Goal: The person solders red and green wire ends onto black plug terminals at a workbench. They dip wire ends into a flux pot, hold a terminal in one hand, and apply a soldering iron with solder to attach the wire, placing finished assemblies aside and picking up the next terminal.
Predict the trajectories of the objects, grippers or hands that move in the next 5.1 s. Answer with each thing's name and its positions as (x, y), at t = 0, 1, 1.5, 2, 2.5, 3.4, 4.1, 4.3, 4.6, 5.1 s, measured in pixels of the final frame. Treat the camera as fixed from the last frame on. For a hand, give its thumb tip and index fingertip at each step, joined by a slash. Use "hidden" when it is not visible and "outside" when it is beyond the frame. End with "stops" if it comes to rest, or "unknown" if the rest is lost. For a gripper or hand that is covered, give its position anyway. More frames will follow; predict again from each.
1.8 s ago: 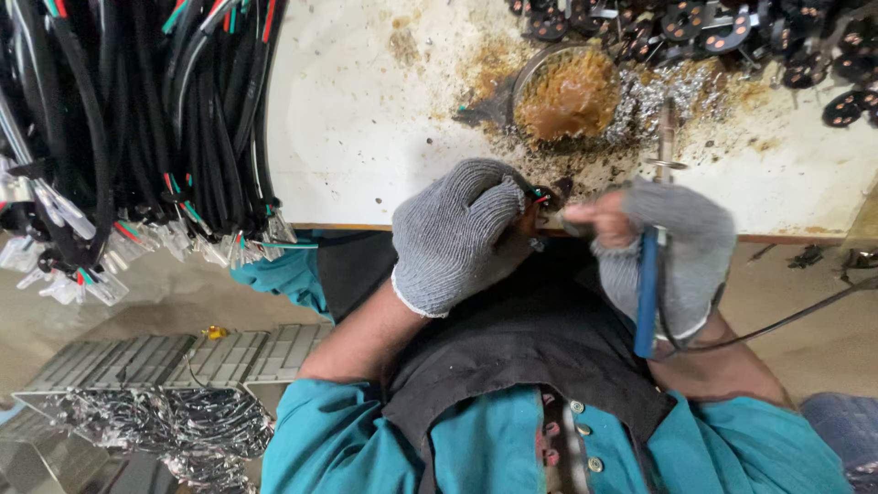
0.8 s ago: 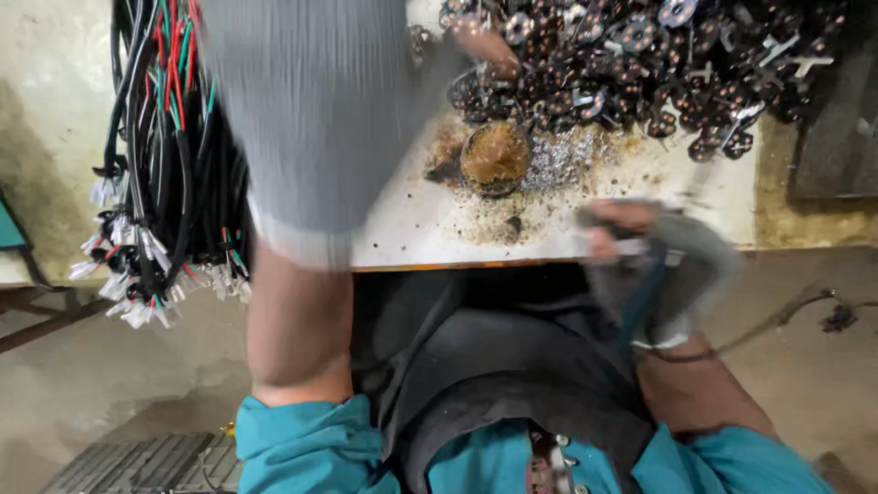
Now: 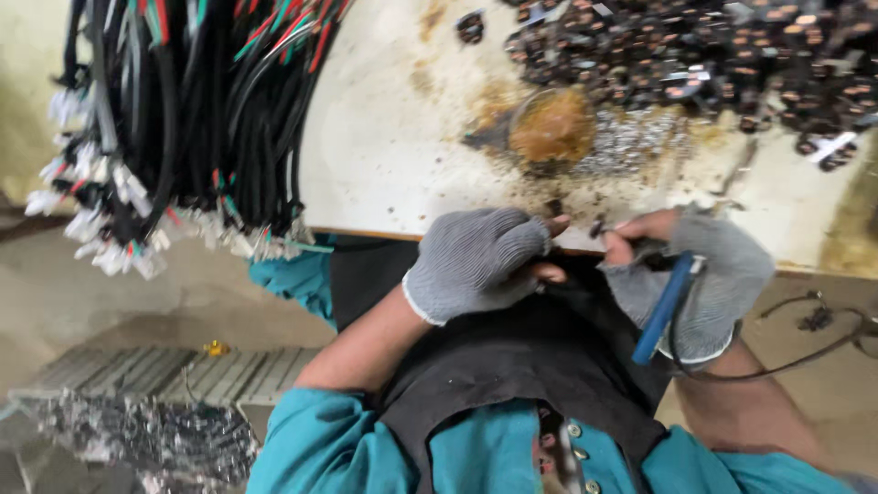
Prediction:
blue-handled soldering iron: (689, 258) (644, 285) (644, 270) (638, 254) (622, 250) (621, 241) (618, 294) (608, 291) (613, 307) (632, 283)
black cable with red and green wires: hidden hidden hidden hidden hidden (370, 295) (477, 288) (472, 287) (486, 271) (489, 279)
round black plug terminal: (599, 228) (551, 252) (552, 266) (521, 233) (547, 224) (550, 210) (543, 219) stops
left hand: (548, 279)/(537, 246) (548, 274)/(547, 240) (525, 278)/(533, 267) (525, 253)/(523, 229) (528, 253)/(530, 223) (374, 269)/(379, 273) (491, 298)/(482, 287) (501, 305)/(494, 274) (501, 281)/(497, 269) (519, 280)/(509, 278)
right hand: (616, 236)/(637, 229) (562, 265)/(568, 246) (549, 279)/(584, 261) (590, 213)/(592, 203) (584, 229)/(582, 226) (549, 233)/(583, 238) (536, 289)/(542, 277) (532, 287)/(531, 275) (548, 286)/(554, 276) (545, 297)/(558, 283)

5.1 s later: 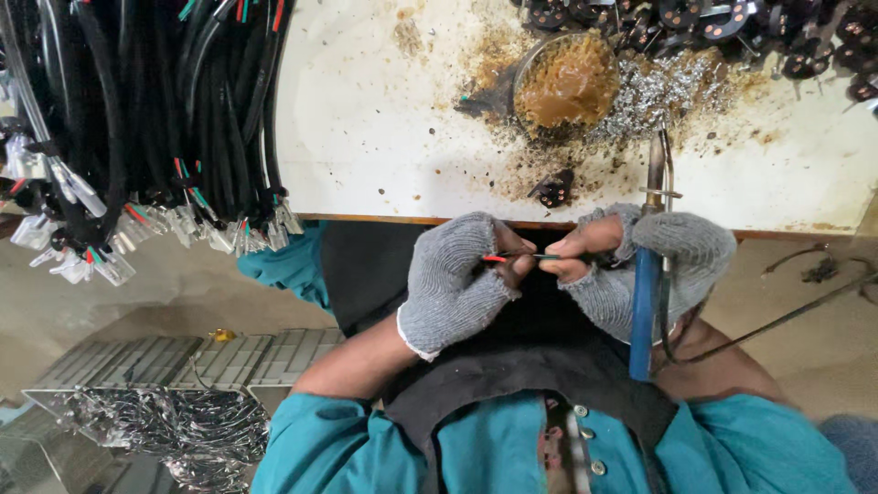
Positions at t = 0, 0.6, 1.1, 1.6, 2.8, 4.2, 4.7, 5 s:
blue-handled soldering iron: (649, 254) (644, 269) (647, 225) (629, 233) (614, 293) (613, 295) (606, 298) (605, 292)
black cable with red and green wires: (494, 258) (491, 271) (450, 159) (455, 164) (497, 236) (505, 232) stops
left hand: (526, 257)/(516, 256) (543, 263)/(519, 253) (506, 146)/(468, 144) (514, 145)/(478, 153) (520, 251)/(514, 217) (527, 250)/(519, 215) stops
right hand: (555, 273)/(568, 258) (545, 262)/(555, 249) (577, 206)/(593, 203) (599, 223)/(590, 208) (580, 293)/(578, 270) (605, 292)/(581, 271) (582, 308)/(570, 272) (582, 299)/(566, 266)

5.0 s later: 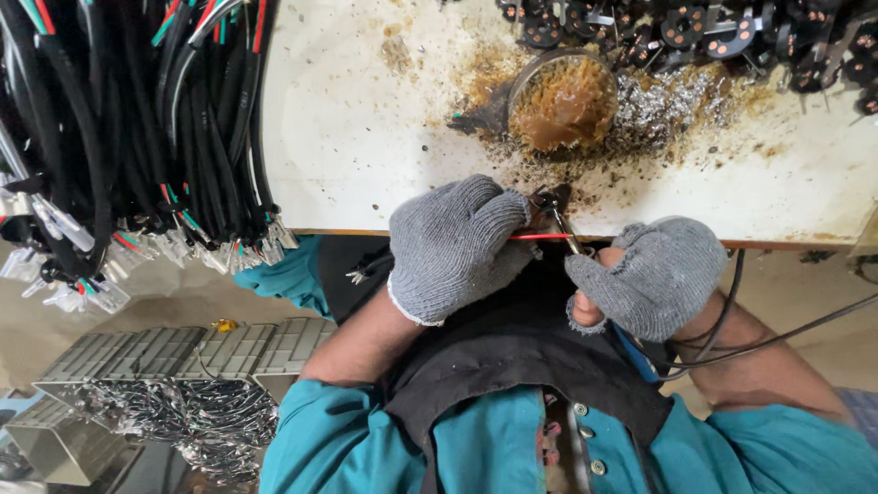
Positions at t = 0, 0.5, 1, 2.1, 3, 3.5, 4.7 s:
blue-handled soldering iron: (604, 291) (617, 289) (612, 281) (642, 296) (641, 256) (651, 253) (657, 249)
black cable with red and green wires: (505, 237) (504, 240) (510, 237) (509, 234) (496, 236) (483, 248) (491, 259)
left hand: (526, 252)/(520, 220) (528, 253)/(522, 221) (532, 249)/(526, 218) (530, 251)/(528, 213) (527, 253)/(513, 213) (516, 257)/(506, 236) (532, 273)/(520, 258)
right hand: (580, 297)/(565, 266) (582, 295)/(591, 267) (579, 277)/(586, 260) (596, 276)/(611, 266) (569, 224)/(571, 210) (554, 254)/(570, 229) (562, 273)/(571, 250)

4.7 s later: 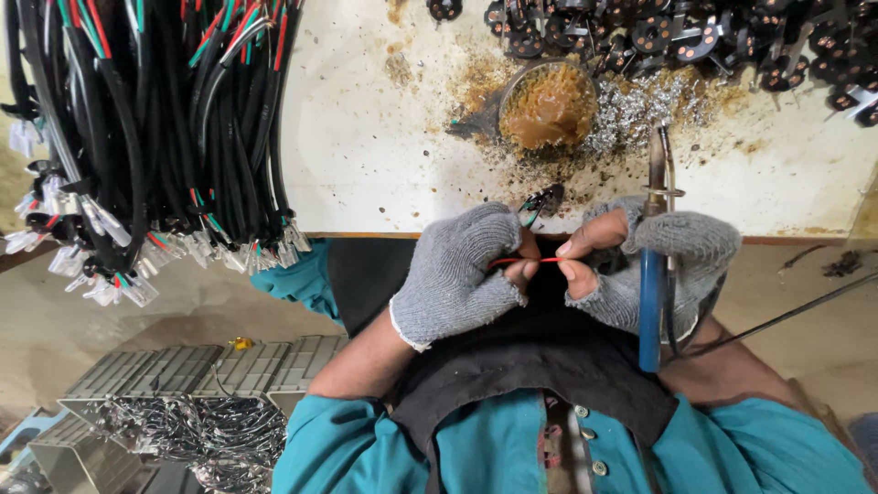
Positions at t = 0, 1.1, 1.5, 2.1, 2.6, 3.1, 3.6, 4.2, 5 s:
blue-handled soldering iron: (654, 250) (703, 228) (695, 233) (693, 228) (687, 231) (675, 260) (610, 238) (602, 238) (609, 298)
black cable with red and green wires: (494, 262) (441, 169) (446, 173) (455, 171) (446, 236) (507, 266) (494, 233) (509, 233) (510, 229)
round black plug terminal: (545, 200) (458, 94) (460, 97) (463, 88) (450, 152) (572, 233) (542, 201) (536, 209) (538, 210)
left hand: (532, 274)/(520, 260) (488, 156)/(464, 156) (492, 158)/(470, 157) (499, 148)/(475, 150) (490, 207)/(470, 227) (560, 298)/(543, 290) (512, 239)/(505, 218) (519, 227)/(513, 216) (527, 238)/(514, 226)
right hand: (563, 276)/(572, 253) (611, 209)/(623, 205) (603, 212)/(614, 208) (603, 206)/(613, 209) (594, 202)/(607, 196) (569, 242)/(584, 214) (566, 217)/(570, 204) (560, 238)/(553, 207) (574, 297)/(569, 274)

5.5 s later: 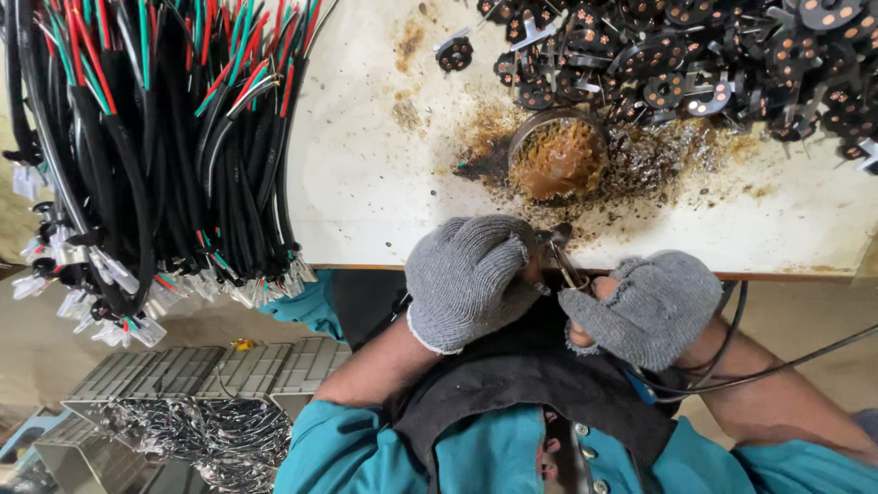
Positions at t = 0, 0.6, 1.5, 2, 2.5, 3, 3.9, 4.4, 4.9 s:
blue-handled soldering iron: (604, 327) (614, 324) (607, 313) (630, 315) (626, 320) (676, 280) (638, 282) (618, 278) (586, 263)
black cable with red and green wires: (519, 258) (522, 252) (520, 253) (522, 253) (524, 253) (527, 252) (529, 262) (464, 272) hidden
left hand: (534, 275)/(521, 266) (533, 266)/(521, 257) (538, 262)/(528, 249) (537, 244)/(530, 239) (538, 251)/(532, 236) (541, 249)/(533, 238) (539, 267)/(532, 238) (473, 280)/(469, 241) (684, 88)/(629, 95)
right hand: (580, 324)/(566, 297) (586, 322)/(576, 303) (583, 310)/(589, 315) (593, 303)/(605, 291) (595, 312)/(600, 298) (616, 282)/(623, 264) (580, 273)/(573, 247) (585, 260)/(577, 238) (561, 244)/(559, 235)

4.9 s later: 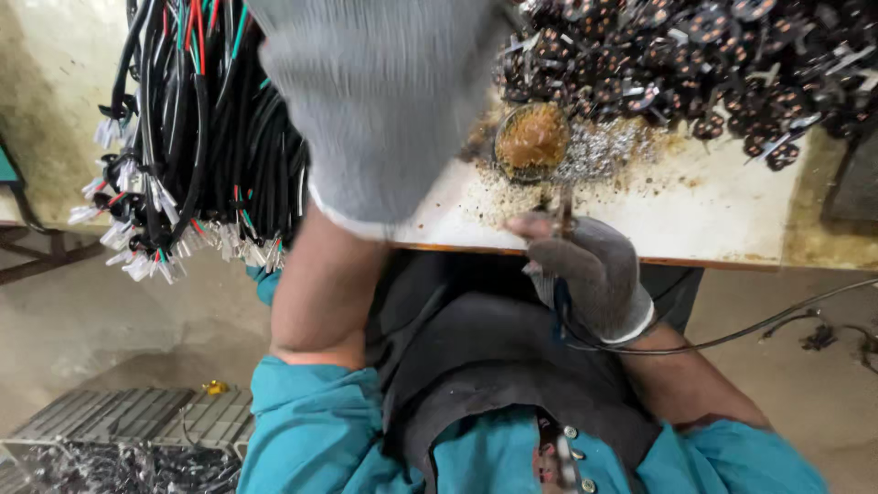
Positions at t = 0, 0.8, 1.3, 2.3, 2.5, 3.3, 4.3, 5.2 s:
blue-handled soldering iron: (562, 268) (701, 254) (609, 282) (608, 302) (608, 304) (700, 207) (843, 232) (639, 255)
round black plug terminal: hidden (607, 209) (531, 258) (530, 265) (529, 266) (631, 159) (630, 149) (630, 149)
round black plug terminal: hidden hidden hidden hidden hidden hidden (771, 162) (555, 221)
left hand: (588, 18)/(557, 18) (533, 270)/(518, 235) (525, 285)/(522, 243) (513, 276)/(521, 248) (511, 277)/(530, 235) (538, 273)/(524, 231) (531, 276)/(524, 242) (523, 284)/(510, 252)
right hand: (541, 251)/(539, 242) (645, 199)/(680, 191) (537, 261)/(543, 255) (546, 272)/(554, 278) (545, 273)/(553, 284) (648, 161)/(659, 159) (755, 192)/(778, 186) (551, 223)/(567, 219)

